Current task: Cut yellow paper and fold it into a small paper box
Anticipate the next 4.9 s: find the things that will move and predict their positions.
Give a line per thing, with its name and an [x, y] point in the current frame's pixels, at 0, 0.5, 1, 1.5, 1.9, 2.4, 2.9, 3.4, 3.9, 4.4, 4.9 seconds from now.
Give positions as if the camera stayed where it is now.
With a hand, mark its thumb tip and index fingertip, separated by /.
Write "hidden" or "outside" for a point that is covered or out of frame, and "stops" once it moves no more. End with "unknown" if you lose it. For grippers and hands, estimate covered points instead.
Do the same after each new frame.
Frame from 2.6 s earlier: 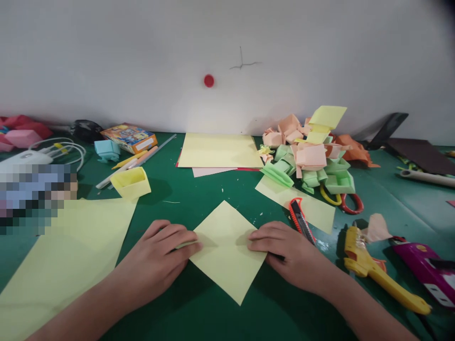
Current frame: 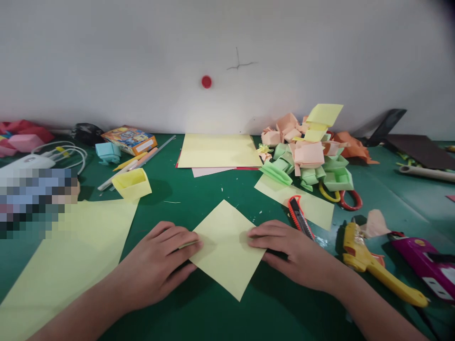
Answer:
left hand: [191, 260]/[202, 249] [188, 253]/[203, 251] [179, 239]/[196, 235] [176, 241]/[197, 236] [178, 248]/[202, 241] [182, 250]/[204, 244] [177, 248]/[199, 244] [178, 233]/[186, 217] [192, 243]/[189, 216] [208, 261]/[211, 256] [203, 253]/[199, 265]
right hand: [264, 253]/[248, 246] [272, 244]/[253, 243] [270, 247]/[253, 247] [270, 248]/[252, 248] [270, 249]/[251, 249] [270, 248]/[253, 248] [271, 244]/[255, 243] [269, 232]/[264, 236] [260, 248]/[264, 243] [261, 238]/[269, 242] [257, 237]/[270, 246]

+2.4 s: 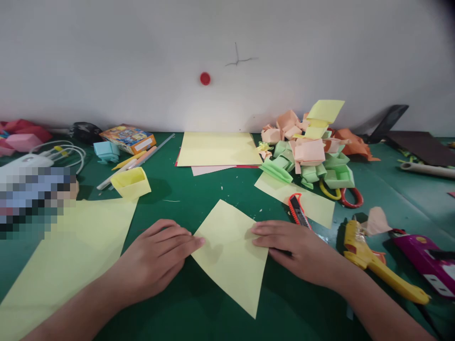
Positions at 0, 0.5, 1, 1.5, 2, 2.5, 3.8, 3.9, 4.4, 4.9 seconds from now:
small yellow paper square: [230, 250] [231, 245] [231, 250] [229, 250] [228, 248] [228, 252] [247, 243] [247, 243] [243, 239] [243, 239]
left hand: [182, 249]/[204, 243] [176, 247]/[199, 243] [177, 232]/[185, 216] [192, 242]/[189, 215] [208, 260]/[211, 255] [203, 251]/[199, 264] [223, 268]/[244, 254] [223, 265]/[243, 252] [223, 267]/[241, 244] [221, 272]/[239, 256]
right hand: [271, 246]/[253, 246] [272, 242]/[255, 241] [269, 230]/[264, 234] [260, 247]/[264, 241] [261, 237]/[269, 240] [257, 236]/[271, 244] [278, 222]/[257, 226] [278, 224]/[257, 226] [270, 229]/[254, 225] [274, 228]/[254, 233]

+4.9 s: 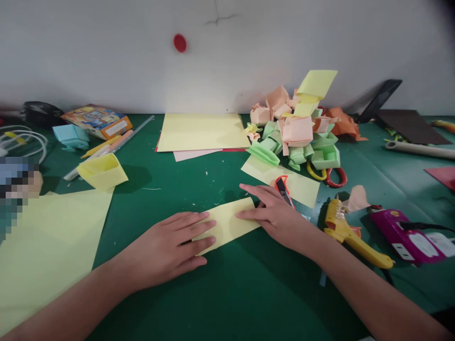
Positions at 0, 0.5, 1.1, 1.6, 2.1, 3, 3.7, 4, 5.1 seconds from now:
small yellow paper square: [225, 224] [225, 217] stops
left hand: [201, 258]/[220, 242] [195, 242]/[206, 236] [186, 227]/[200, 228] [189, 228]/[200, 229] [188, 227]/[200, 226] [200, 222]/[211, 213] [189, 226]/[212, 212] [191, 224]/[209, 212] [195, 233]/[208, 211]
right hand: [256, 213]/[237, 218] [265, 214]/[237, 221] [267, 214]/[239, 218] [267, 214]/[240, 218] [264, 214]/[239, 218] [264, 214]/[239, 220] [211, 263]/[210, 206] [241, 238]/[238, 198] [246, 224]/[241, 203]

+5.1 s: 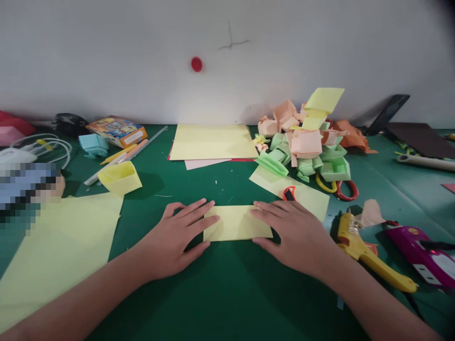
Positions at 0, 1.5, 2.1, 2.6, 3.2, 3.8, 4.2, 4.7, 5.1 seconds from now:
small yellow paper square: [236, 223] [227, 243] [234, 238] [233, 232] [234, 233] [239, 245] [237, 244] [234, 238] [236, 239]
left hand: [206, 241]/[219, 220] [197, 224]/[208, 224] [209, 266]/[228, 230] [210, 248]/[228, 241] [213, 250]/[227, 236] [204, 244]/[212, 242] [202, 237]/[216, 229] [208, 227]/[209, 218] [205, 226]/[209, 224]
right hand: [257, 234]/[252, 212] [257, 232]/[250, 233] [264, 223]/[246, 223] [264, 247]/[244, 220] [256, 258]/[241, 231] [262, 241]/[241, 231] [254, 246]/[242, 219] [254, 226]/[253, 231] [255, 222]/[252, 227]

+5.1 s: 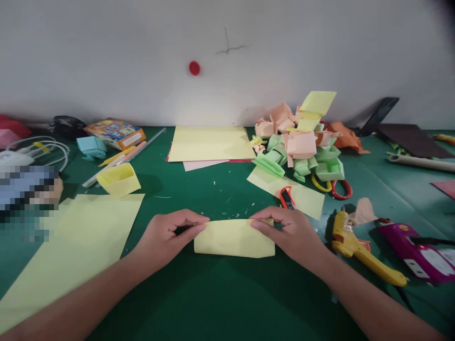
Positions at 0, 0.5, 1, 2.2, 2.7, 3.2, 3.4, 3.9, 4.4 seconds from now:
small yellow paper square: [234, 238] [232, 236] [231, 226] [231, 219] [231, 215] [229, 212] stops
left hand: [203, 225]/[207, 224] [201, 219]/[205, 220] [193, 217]/[202, 213] [206, 237]/[213, 232] [206, 236]/[211, 232] [206, 234]/[212, 227] stops
right hand: [252, 221]/[249, 226] [258, 218]/[253, 221] [263, 217]/[255, 218] [263, 230]/[254, 232] [266, 227]/[254, 225] [266, 223]/[253, 220] [265, 223]/[251, 216] [265, 223]/[250, 215] [266, 220]/[249, 212]

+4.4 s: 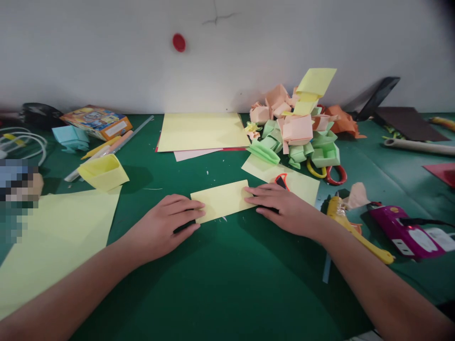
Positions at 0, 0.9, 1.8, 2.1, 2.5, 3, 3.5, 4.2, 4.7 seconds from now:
small yellow paper square: [220, 201] [221, 202] [217, 224] [214, 221] [211, 218] stops
left hand: [197, 223]/[206, 215] [187, 211]/[191, 211] [199, 231]/[205, 232] [198, 231]/[204, 233] [201, 231]/[205, 233] stops
right hand: [259, 209]/[242, 201] [251, 208]/[242, 203] [241, 235]/[233, 230] [241, 239]/[234, 232] [239, 236]/[228, 225] [239, 238]/[228, 223] [239, 237]/[228, 225] [244, 234]/[230, 228] [245, 228]/[232, 227]

